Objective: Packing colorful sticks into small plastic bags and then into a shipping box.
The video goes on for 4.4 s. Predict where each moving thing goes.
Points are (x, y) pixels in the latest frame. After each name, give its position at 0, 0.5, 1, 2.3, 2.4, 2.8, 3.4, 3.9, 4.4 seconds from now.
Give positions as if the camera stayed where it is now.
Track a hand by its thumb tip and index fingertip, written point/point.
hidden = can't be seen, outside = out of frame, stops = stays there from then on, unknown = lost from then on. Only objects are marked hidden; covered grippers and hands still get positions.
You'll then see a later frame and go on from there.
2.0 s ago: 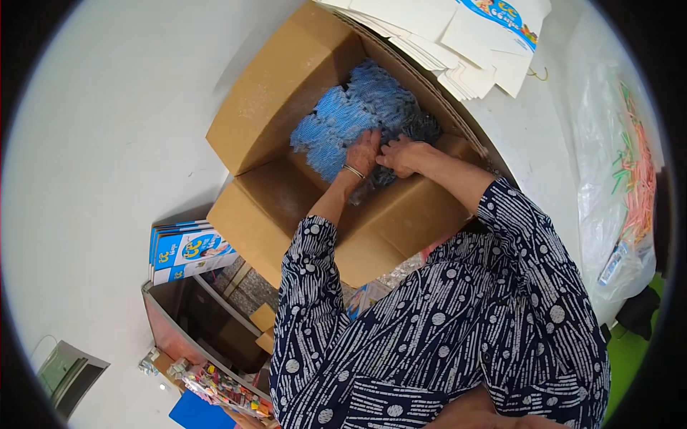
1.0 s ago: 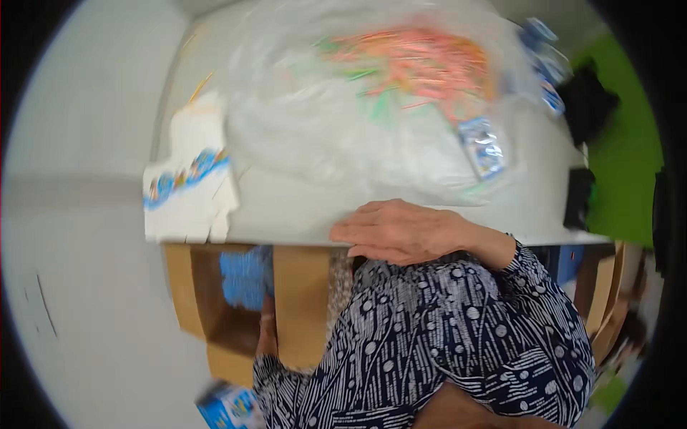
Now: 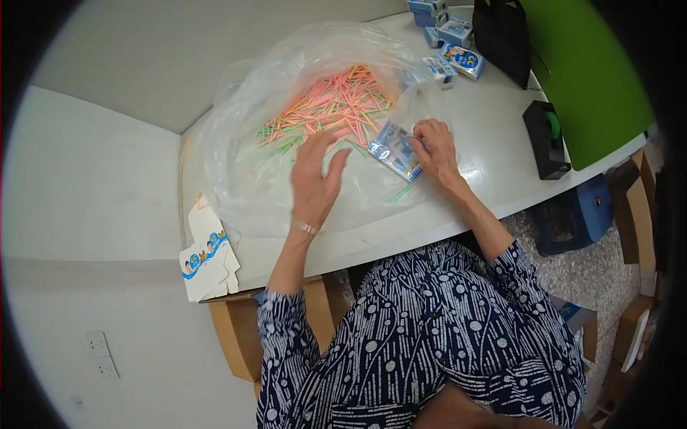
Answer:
large clear plastic bag of colorful sticks: (317, 129) (317, 129) (317, 129) (318, 92) (314, 100) (314, 114) (329, 111) stops
small blue-and-white plastic packet: (397, 150) (385, 147) (386, 66) (390, 118) (392, 119) (365, 81) (401, 42) (403, 40) (406, 38)
left hand: (347, 152)/(335, 138) (369, 153)/(370, 146) (340, 82)/(317, 56) (267, 34)/(291, 13) (252, 45)/(274, 23) (312, 33)/(323, 5) (382, 104)/(365, 83) (371, 96)/(358, 92) (349, 94)/(347, 87)
right hand: (410, 141)/(415, 134) (391, 148)/(392, 147) (403, 93)/(411, 98) (400, 133)/(401, 132) (401, 129)/(401, 126) (385, 105)/(385, 116) (416, 59)/(409, 63) (417, 61)/(409, 65) (416, 64)/(409, 72)

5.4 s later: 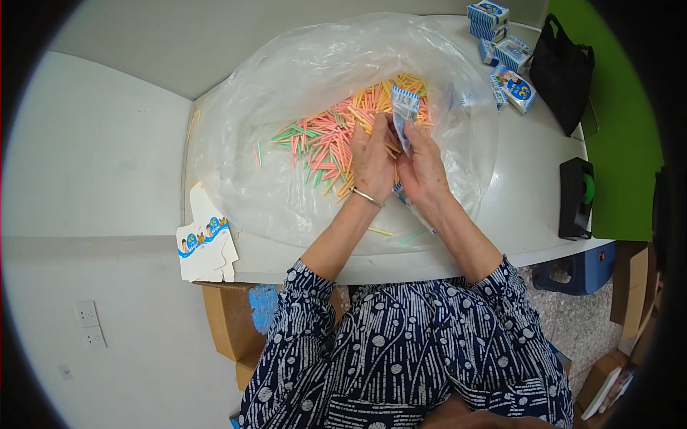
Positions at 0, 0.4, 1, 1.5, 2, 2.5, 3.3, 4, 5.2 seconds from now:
small blue-and-white plastic packet: (405, 116) (398, 147) (400, 155) (395, 158) (379, 166) (386, 176) (382, 186) (296, 199) (296, 199)
small blue-and-white plastic packet: (411, 206) (411, 206) (411, 206) (411, 206) (411, 206) (411, 206) (411, 206) (419, 194) (413, 192)
bunch of pink and yellow sticks: (381, 127) (330, 106) (354, 116) (385, 150) (380, 170) (386, 181) (384, 192) (293, 201) (293, 201)
left hand: (380, 114)/(388, 118) (319, 84)/(338, 87) (356, 104)/(373, 109) (367, 128)/(367, 116) (384, 152)/(375, 125) (390, 161)/(388, 136) (393, 177)/(385, 148) (366, 184)/(359, 158) (400, 187)/(400, 175)
right hand: (410, 123)/(400, 118) (408, 142)/(403, 153) (408, 153)/(399, 159) (406, 155)/(396, 148) (393, 176)/(386, 169) (390, 182)/(386, 182) (383, 199)/(388, 205) (432, 191)/(441, 183) (422, 189)/(425, 185)

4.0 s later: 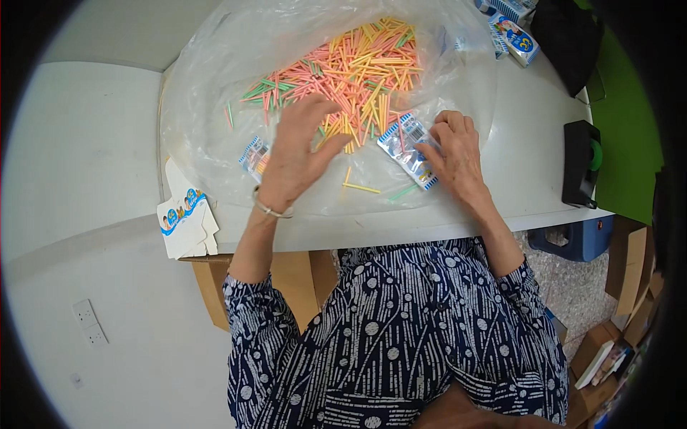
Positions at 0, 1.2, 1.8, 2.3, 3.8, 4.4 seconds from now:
small blue-and-white plastic packet: (410, 150) (405, 148) (404, 156) (405, 140) (389, 115) (393, 130)
bunch of pink and green sticks: hidden hidden hidden (300, 79) (309, 63) (348, 85)
left hand: (346, 140)/(336, 110) (387, 142)/(386, 128) (328, 109)/(340, 92) (331, 84)/(325, 64) (328, 48)/(361, 59) (363, 74)/(390, 85)
right hand: (423, 146)/(434, 136) (413, 143)/(417, 139) (411, 148)/(418, 147) (413, 131)/(416, 145) (393, 110)/(389, 122) (393, 124)/(383, 131)

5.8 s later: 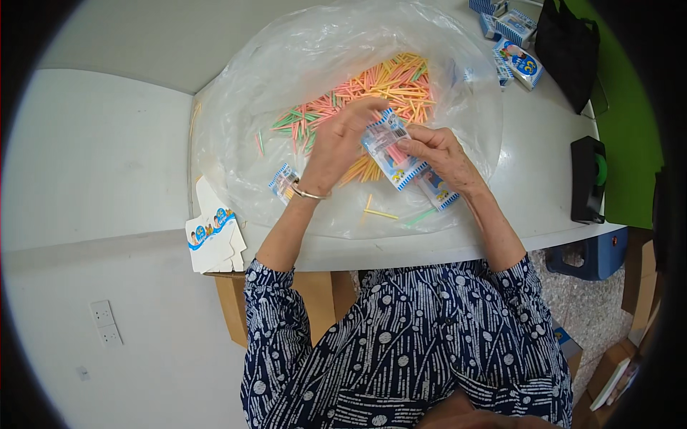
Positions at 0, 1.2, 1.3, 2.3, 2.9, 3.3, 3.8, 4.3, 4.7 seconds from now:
small blue-and-white plastic packet: (393, 149) (342, 185) (328, 189) (290, 191) stops
small blue-and-white plastic packet: (438, 188) (438, 188) (438, 188) (433, 170) (448, 164) (432, 141) (382, 97) (394, 101) (401, 137)
bunch of pink and green sticks: (396, 153) (342, 187) (329, 191) (291, 202) stops
bunch of mostly yellow sticks: hidden hidden hidden hidden (345, 133) (337, 114) (389, 153) (364, 130) (322, 94)
left hand: (370, 112)/(375, 101) (344, 166)/(338, 145) (328, 171)/(322, 152) (359, 168)/(343, 143) (343, 150)/(342, 142) (344, 115)/(347, 126) (391, 132)/(404, 140) (377, 122)/(386, 127) (325, 79)/(350, 83)
right hand: (402, 147)/(393, 148) (422, 175)/(422, 166) (429, 172)/(432, 162) (442, 170)/(451, 150) (451, 154)/(458, 141) (439, 134)/(439, 131) (388, 85)/(377, 91) (401, 93)/(393, 94) (407, 127)/(403, 133)

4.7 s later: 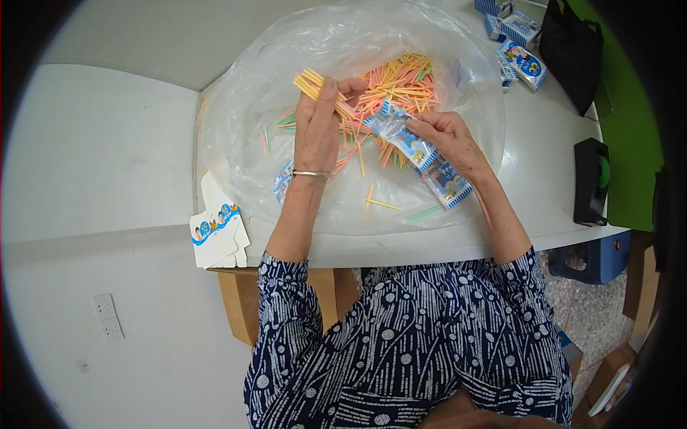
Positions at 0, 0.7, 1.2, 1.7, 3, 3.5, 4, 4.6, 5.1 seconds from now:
small blue-and-white plastic packet: (403, 136) (404, 154) (408, 153) (400, 148) (290, 210) stops
small blue-and-white plastic packet: (445, 182) (445, 182) (445, 182) (445, 182) (439, 172) (441, 170) (438, 164) (433, 192) (432, 194)
bunch of mostly yellow sticks: (324, 93) (344, 101) (376, 117) (402, 153) (289, 215) stops
left hand: (328, 79)/(353, 83) (357, 87)/(375, 95) (382, 114)/(393, 107) (394, 129)/(392, 98) (281, 187)/(272, 168) (412, 152)/(407, 130) (427, 141)/(425, 135) (413, 156)/(382, 135) (391, 141)/(374, 136)
right hand: (410, 127)/(406, 133) (413, 145)/(406, 151) (413, 142)/(402, 144) (409, 143)/(397, 141) (448, 166)/(458, 154) (451, 159)/(456, 150) (446, 154)/(444, 156) (444, 186)/(443, 189) (440, 188)/(440, 188)

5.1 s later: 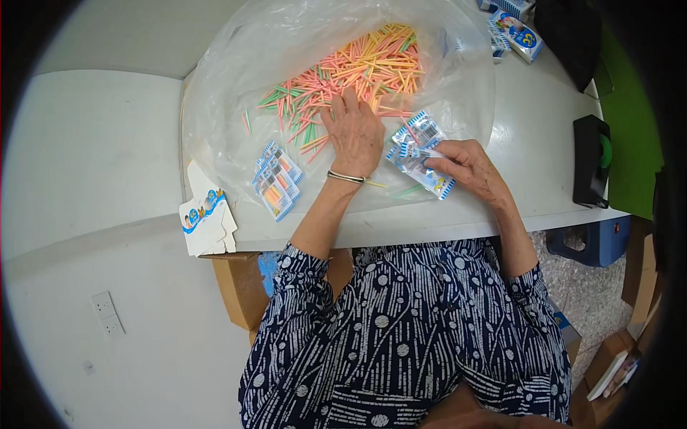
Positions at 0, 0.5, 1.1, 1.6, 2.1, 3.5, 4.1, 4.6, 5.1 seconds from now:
small blue-and-white plastic packet: (421, 171) (427, 111) (360, 68) (366, 73) (405, 111) (407, 138) (393, 122) (390, 126) (396, 131)
bunch of pink and yellow sticks: (360, 100) (337, 92) (388, 130) (386, 128) (335, 88) (363, 96) (395, 124) (394, 131) (399, 135)
left hand: (379, 115)/(361, 110) (349, 101)/(340, 94) (400, 116)/(407, 124) (399, 112)/(408, 122) (336, 70)/(364, 79) (375, 88)/(406, 92) (380, 128)/(359, 82) (387, 115)/(381, 78) (383, 123)/(382, 95)
right hand: (432, 164)/(433, 164) (431, 112)/(422, 118) (371, 67)/(360, 73) (376, 75)/(367, 83) (413, 107)/(407, 111) (411, 136)/(402, 141) (407, 118)/(391, 110) (397, 139)/(390, 137) (402, 134)/(394, 137)

